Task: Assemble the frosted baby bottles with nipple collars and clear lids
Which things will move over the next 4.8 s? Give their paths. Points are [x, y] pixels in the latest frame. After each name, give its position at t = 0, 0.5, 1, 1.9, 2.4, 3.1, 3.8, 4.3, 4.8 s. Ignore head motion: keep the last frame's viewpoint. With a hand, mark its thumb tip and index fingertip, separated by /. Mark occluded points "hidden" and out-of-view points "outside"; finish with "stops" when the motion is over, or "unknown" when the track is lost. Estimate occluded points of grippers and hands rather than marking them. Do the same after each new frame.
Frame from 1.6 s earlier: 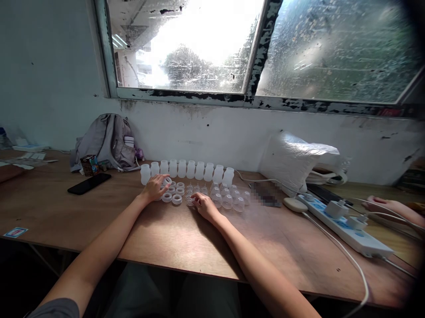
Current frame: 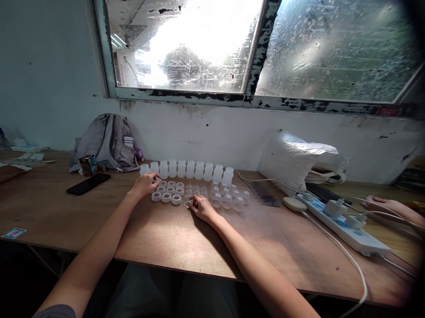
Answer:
white screw collar ring: [176, 200] [176, 200] [177, 200] [183, 194] [195, 194] [197, 195] stops
clear silicone nipple: [189, 204] [188, 204] [188, 204] [192, 197] [197, 194] [199, 195] stops
left hand: [161, 181]/[160, 179] [179, 203]/[178, 199] [180, 204]/[179, 199] [188, 190]/[188, 193] [194, 190]/[196, 191] [197, 190]/[198, 190] [200, 195]/[201, 193] stops
right hand: [190, 206]/[189, 200] [190, 205]/[189, 200] [191, 205]/[190, 200] [196, 200]/[194, 193] [197, 200]/[194, 191] [200, 194]/[201, 188] [201, 196]/[203, 195] [202, 195]/[205, 195] [202, 194]/[202, 193]

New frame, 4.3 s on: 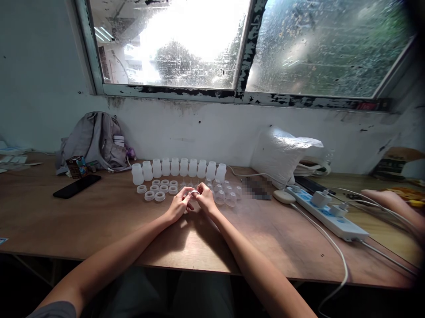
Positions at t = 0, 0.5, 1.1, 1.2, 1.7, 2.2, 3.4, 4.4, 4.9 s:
white screw collar ring: [193, 197] [192, 195] [180, 191] [180, 192] [180, 191] [178, 189] [188, 199] [196, 188] [195, 188]
clear silicone nipple: [194, 195] [194, 194] [185, 191] [185, 192] [185, 193] [182, 191] [189, 195] [200, 188] [199, 187]
frosted baby bottle: [137, 175] [137, 175] [137, 175] [137, 175] [137, 175] [137, 175] [135, 172] [184, 191] [183, 192]
left hand: [193, 194]/[195, 191] [191, 191]/[195, 189] [182, 183]/[184, 189] [183, 184]/[184, 192] [187, 189]/[185, 195] [183, 187]/[180, 194] [139, 174]/[132, 172] [181, 197]/[184, 186] [181, 196]/[184, 185]
right hand: [195, 193]/[198, 193] [195, 191]/[195, 190] [188, 192]/[187, 192] [186, 194]/[186, 194] [185, 197]/[184, 198] [181, 197]/[183, 203] [190, 192]/[190, 193] [201, 183]/[201, 184] [201, 183]/[201, 185]

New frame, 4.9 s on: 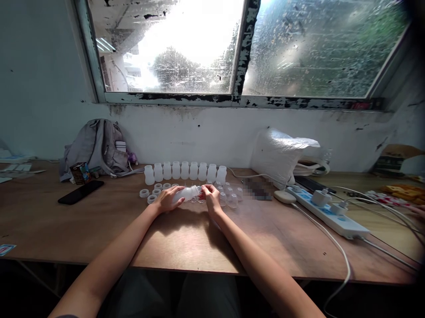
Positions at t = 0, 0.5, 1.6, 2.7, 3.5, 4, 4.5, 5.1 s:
white screw collar ring: [197, 191] [198, 189] [197, 189] [198, 192] [196, 185] [200, 186] [191, 179] [201, 189]
clear silicone nipple: [201, 190] [202, 188] [201, 189] [202, 191] [201, 181] [207, 181] [195, 176] [205, 186]
clear dome lid: hidden hidden hidden hidden hidden hidden [212, 199] [206, 186]
left hand: [183, 199]/[186, 188] [182, 196]/[185, 188] [183, 196]/[186, 190] [185, 195]/[188, 190] [190, 194]/[192, 196] [195, 199]/[191, 186] [186, 192]/[182, 182] [191, 202]/[190, 190]
right hand: [203, 186]/[202, 187] [203, 186]/[202, 186] [202, 185]/[202, 187] [203, 183]/[205, 193] [198, 185]/[194, 182] [199, 185]/[199, 181] [209, 195]/[210, 190] [209, 184]/[207, 182]

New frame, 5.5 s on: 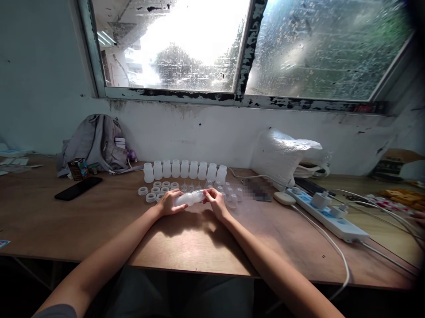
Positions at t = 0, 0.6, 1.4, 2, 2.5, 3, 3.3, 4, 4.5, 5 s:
white screw collar ring: [197, 196] [198, 197] [197, 194] [143, 155] [137, 166] stops
clear silicone nipple: [202, 195] [202, 195] [201, 193] [143, 150] [137, 163] stops
frosted baby bottle: [186, 200] [188, 199] [188, 196] [146, 165] [138, 172] stops
clear dome lid: [202, 195] [202, 195] [202, 193] [143, 151] [137, 163] stops
white screw collar ring: [161, 198] [161, 198] [161, 198] [161, 198] [161, 198] [161, 198] [164, 199] [193, 196] stops
left hand: [187, 206]/[186, 197] [189, 205]/[188, 197] [188, 203]/[188, 193] [152, 168]/[145, 165] [145, 180]/[139, 176] [153, 179]/[152, 180] [174, 203]/[170, 202] [197, 201]/[195, 188] [194, 202]/[193, 192] [194, 204]/[194, 194]
right hand: [204, 191]/[203, 194] [206, 191]/[204, 194] [205, 190]/[203, 190] [204, 192]/[198, 191] [199, 197]/[195, 196] stops

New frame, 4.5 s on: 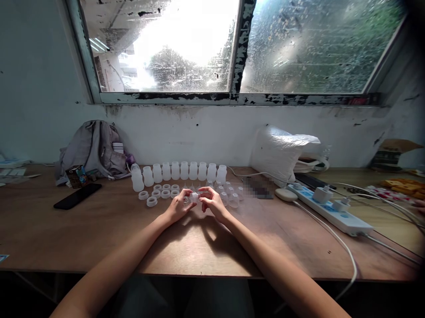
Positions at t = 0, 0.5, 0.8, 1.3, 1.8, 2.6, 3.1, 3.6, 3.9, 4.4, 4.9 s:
white screw collar ring: [193, 198] [194, 200] [195, 198] [195, 206] [197, 206] [197, 208] [189, 201] [188, 201] [186, 201] [191, 198] [191, 200]
clear silicone nipple: [197, 198] [196, 200] [198, 198] [197, 204] [199, 204] [199, 207] [192, 201] [192, 201] [190, 200] [195, 198] [196, 200]
frosted baby bottle: [148, 176] [148, 176] [148, 176] [148, 176] [148, 176] [148, 176] [148, 176] [148, 176] [148, 176] [148, 176] [159, 172]
left hand: [196, 204]/[194, 194] [196, 206]/[195, 195] [196, 205]/[195, 195] [199, 212]/[199, 197] [194, 213]/[199, 200] [196, 216]/[199, 203] [187, 199]/[191, 195] [192, 195]/[192, 199] [188, 193]/[188, 200] [189, 193]/[189, 190] unknown
right hand: [201, 199]/[200, 191] [201, 200]/[197, 193] [201, 197]/[200, 192] [196, 201]/[200, 200] [198, 201]/[201, 201] [200, 204]/[202, 203] [196, 198]/[196, 191] [193, 201]/[195, 204] [191, 202]/[194, 210] [198, 197]/[197, 200] [198, 197]/[198, 200]

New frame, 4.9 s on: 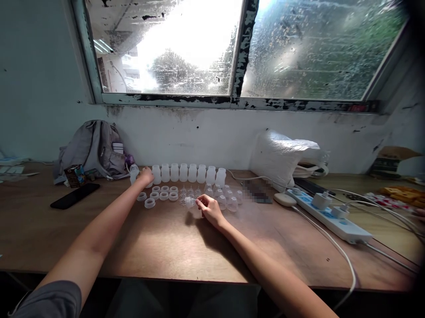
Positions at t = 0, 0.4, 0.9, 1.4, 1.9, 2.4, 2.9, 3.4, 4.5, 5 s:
white screw collar ring: [189, 202] [192, 199] [202, 193] [200, 192] [200, 194] [199, 195] [199, 196] [200, 196] [200, 199] [198, 195]
clear silicone nipple: [194, 202] [197, 199] [206, 191] [205, 189] [204, 192] [204, 193] [204, 194] [204, 195] [204, 198] [202, 193]
frosted baby bottle: [157, 174] [167, 171] [190, 201] stops
right hand: [196, 200]/[196, 203] [200, 196]/[199, 199] [210, 189]/[208, 189] [208, 191]/[206, 189] [207, 192]/[206, 190] [207, 191]/[206, 191] [206, 191]/[206, 193] [207, 190]/[207, 197] [204, 191]/[210, 202] [204, 191]/[203, 195]

